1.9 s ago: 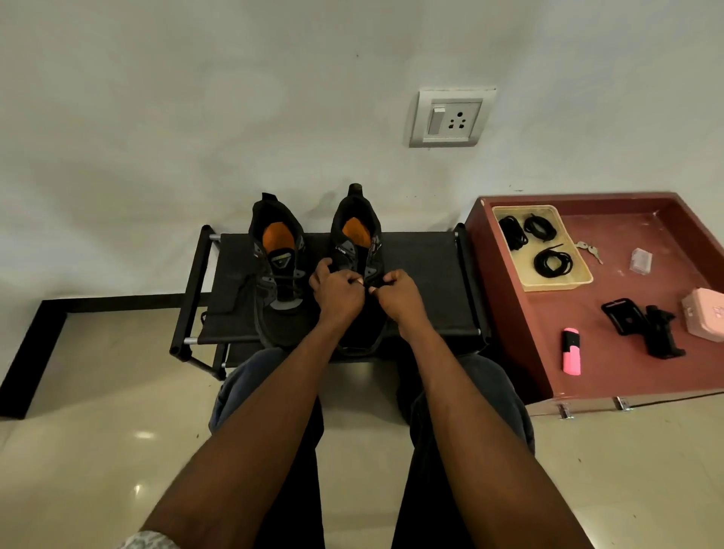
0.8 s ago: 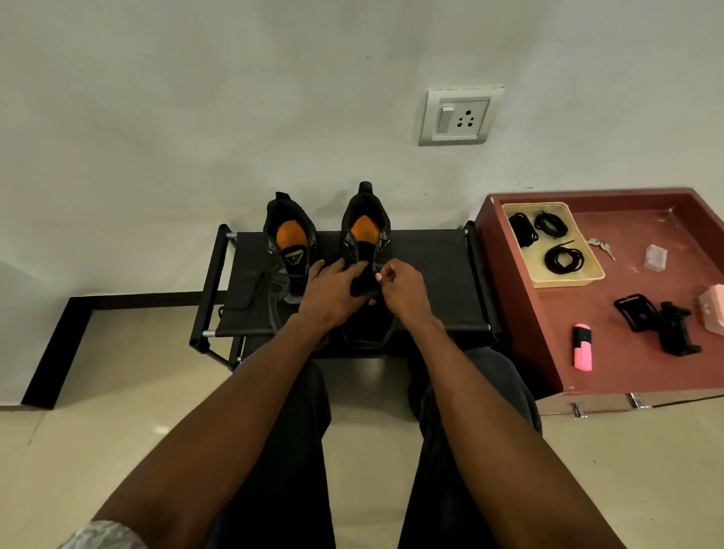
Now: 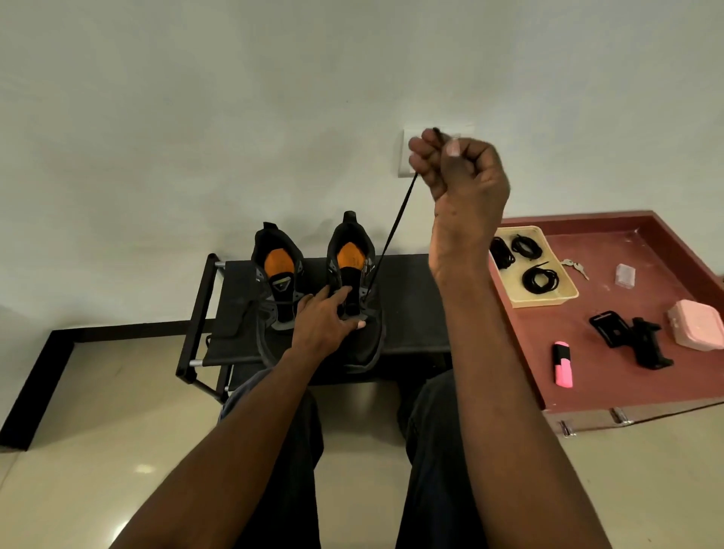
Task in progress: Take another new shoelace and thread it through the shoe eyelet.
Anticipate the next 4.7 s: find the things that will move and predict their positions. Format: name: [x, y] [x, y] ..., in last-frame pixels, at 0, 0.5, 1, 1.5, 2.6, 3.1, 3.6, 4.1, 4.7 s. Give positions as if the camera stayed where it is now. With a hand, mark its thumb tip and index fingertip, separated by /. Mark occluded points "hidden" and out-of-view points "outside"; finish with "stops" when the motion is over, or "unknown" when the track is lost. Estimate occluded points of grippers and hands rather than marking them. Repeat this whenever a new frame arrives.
black shoelace: [395, 226] [374, 303] [387, 244] [393, 246] [356, 305] [353, 305] [348, 327] [344, 295] [352, 300]
left hand: [362, 319]/[347, 281] [360, 319]/[346, 283] [363, 321]/[347, 283] [362, 322]/[349, 284] [324, 295]/[319, 311] [310, 294]/[308, 308] [346, 340]/[350, 353] [343, 309]/[348, 286] [339, 301]/[330, 269]
right hand: [447, 146]/[446, 147] [381, 307]/[378, 303] [418, 194]/[413, 180] [432, 196]/[435, 179] [382, 298]/[382, 310] [389, 302]/[387, 309] [349, 303]/[349, 315] [345, 278]/[347, 279] [357, 294]/[359, 292]

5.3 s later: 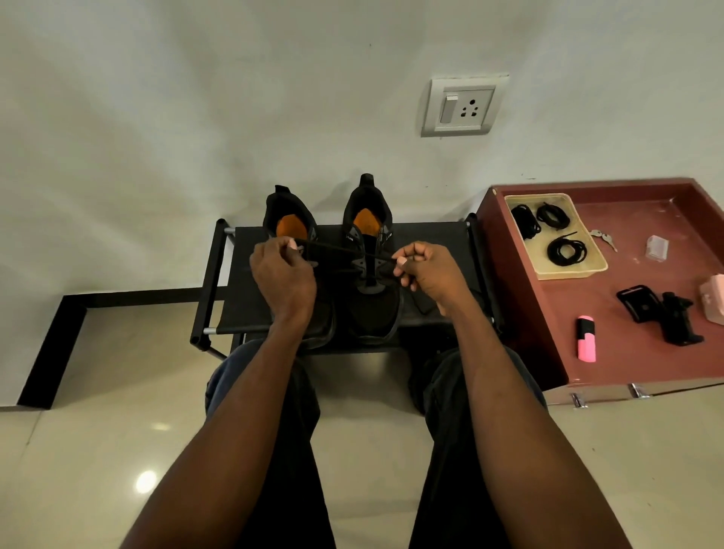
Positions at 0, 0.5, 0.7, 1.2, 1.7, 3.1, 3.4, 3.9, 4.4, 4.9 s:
black shoelace: [356, 252] [373, 267] [374, 267] [386, 264] [384, 267] [396, 235] [424, 189] [395, 265] [411, 204] [418, 207]
left hand: [291, 246]/[291, 242] [367, 268]/[375, 261] [368, 265]/[374, 261] [363, 265]/[365, 264] [371, 260]/[374, 260] [370, 277]/[366, 242] stops
right hand: [403, 261]/[395, 263] [380, 269]/[377, 269] [380, 267]/[387, 258] [397, 264]/[401, 261] [393, 277]/[396, 269] [432, 194]/[428, 191] [491, 91]/[496, 92] [404, 271]/[399, 269] [445, 144]/[443, 133] [467, 151]/[467, 142]

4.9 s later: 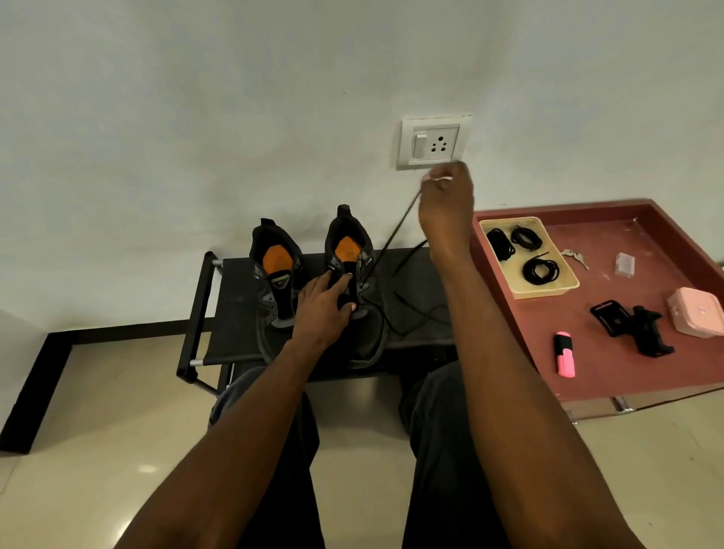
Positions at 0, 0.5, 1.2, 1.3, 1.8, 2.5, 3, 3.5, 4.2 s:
black shoelace: [394, 234] [370, 306] [354, 284] [363, 281] [349, 294] stops
left hand: [352, 302]/[345, 269] [352, 303]/[337, 262] [324, 283]/[333, 292] [314, 283]/[322, 285] [335, 294]/[338, 294] [341, 288]/[347, 297] [329, 281]/[337, 288] [329, 289]/[335, 282] [334, 297]/[339, 284]
right hand: [435, 183]/[434, 175] [372, 308]/[385, 310] [387, 268]/[379, 267] [420, 275]/[410, 270] [360, 293]/[354, 295] [350, 293]/[346, 290] [369, 283]/[369, 297] [357, 290]/[353, 294] [354, 296]/[352, 295]

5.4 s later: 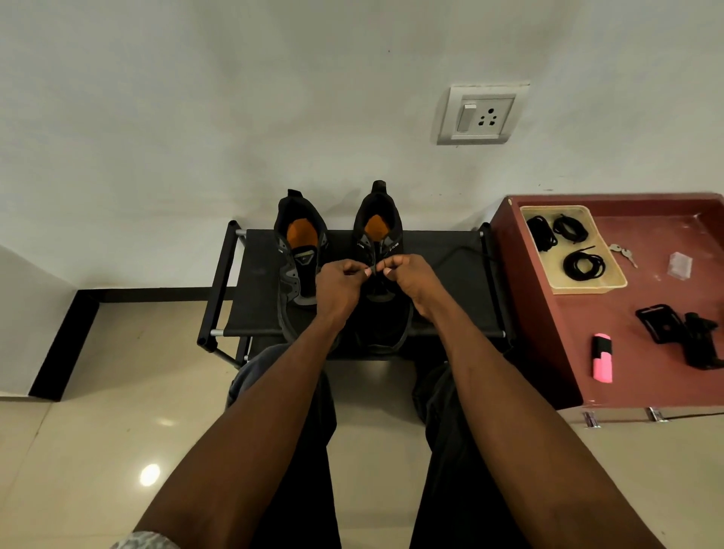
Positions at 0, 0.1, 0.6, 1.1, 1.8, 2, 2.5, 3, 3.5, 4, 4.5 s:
black shoelace: [372, 271] [372, 270] [349, 147] [363, 261] [355, 247] [344, 214] [351, 201] [369, 260] [378, 272] stops
left hand: [367, 270]/[369, 270] [364, 266]/[368, 268] [294, 80]/[297, 76] [365, 278]/[363, 261] [339, 245]/[346, 240] [320, 184]/[323, 173] [344, 161]/[340, 156] [361, 263]/[363, 243] [360, 269]/[357, 279] [349, 267]/[345, 281] [347, 264]/[342, 272]
right hand: [388, 274]/[377, 273] [383, 277]/[377, 272] [371, 288]/[379, 266] [373, 283]/[387, 252] [373, 284]/[399, 254] [374, 283]/[400, 251] [375, 285]/[395, 250] [389, 282]/[394, 283] [395, 268]/[400, 275] [407, 275]/[408, 281] [417, 270]/[421, 278]

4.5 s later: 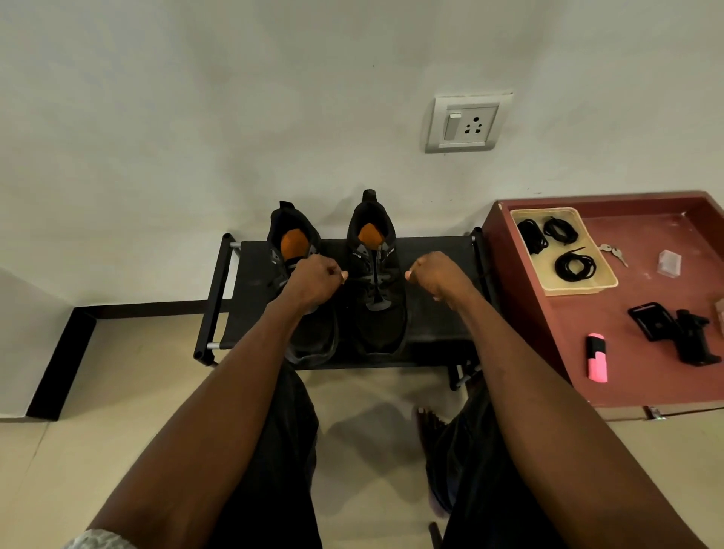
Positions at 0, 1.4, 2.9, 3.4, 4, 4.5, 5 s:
black shoelace: [376, 277] [378, 274] [366, 273] [366, 272] [368, 270] [362, 247] [340, 149]
left hand: [341, 273]/[337, 282] [349, 269]/[355, 271] [349, 276]/[357, 268] [350, 276]/[357, 269] [365, 269]/[364, 271] [335, 233]/[340, 231] [275, 122]/[270, 110]
right hand: [411, 277]/[415, 284] [405, 265]/[400, 273] [378, 276]/[373, 281] [375, 275]/[377, 276] [379, 278]/[368, 274] [368, 288]/[379, 268] [367, 289]/[377, 267]

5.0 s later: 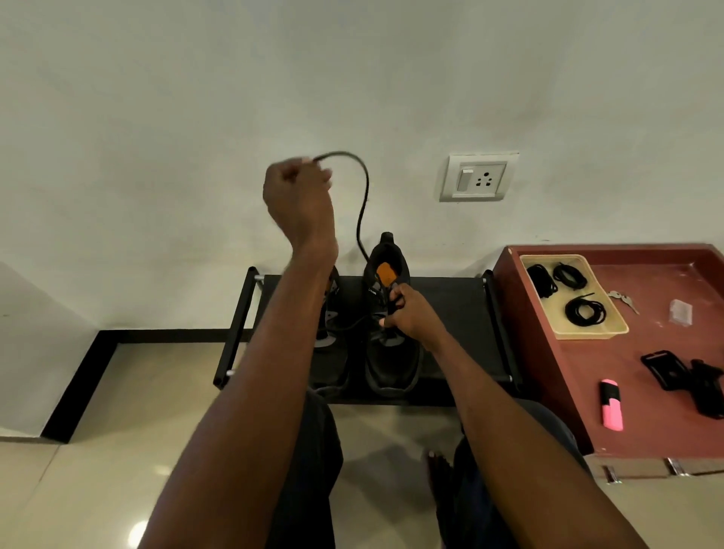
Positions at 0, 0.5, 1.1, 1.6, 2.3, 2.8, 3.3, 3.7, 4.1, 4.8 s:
black shoelace: [365, 198] [372, 305] [365, 259] [373, 216] [384, 304] [393, 300] [411, 277] [391, 299] [382, 294] [388, 300]
left hand: [311, 174]/[308, 165] [367, 307]/[363, 308] [354, 241]/[356, 232] [363, 163]/[361, 148] [369, 310]/[362, 315] [366, 316]/[372, 307] [324, 300]/[320, 310] [391, 297]/[392, 295] [336, 290]/[337, 290] [386, 297]/[390, 300]
right hand: [382, 324]/[391, 303] [379, 327]/[389, 304] [379, 329]/[392, 277] [380, 330]/[392, 283] [397, 311]/[402, 301] [399, 284]/[396, 280] [446, 270]/[449, 266] [394, 292]/[396, 290] [417, 303]/[405, 300] [393, 301]/[394, 298]

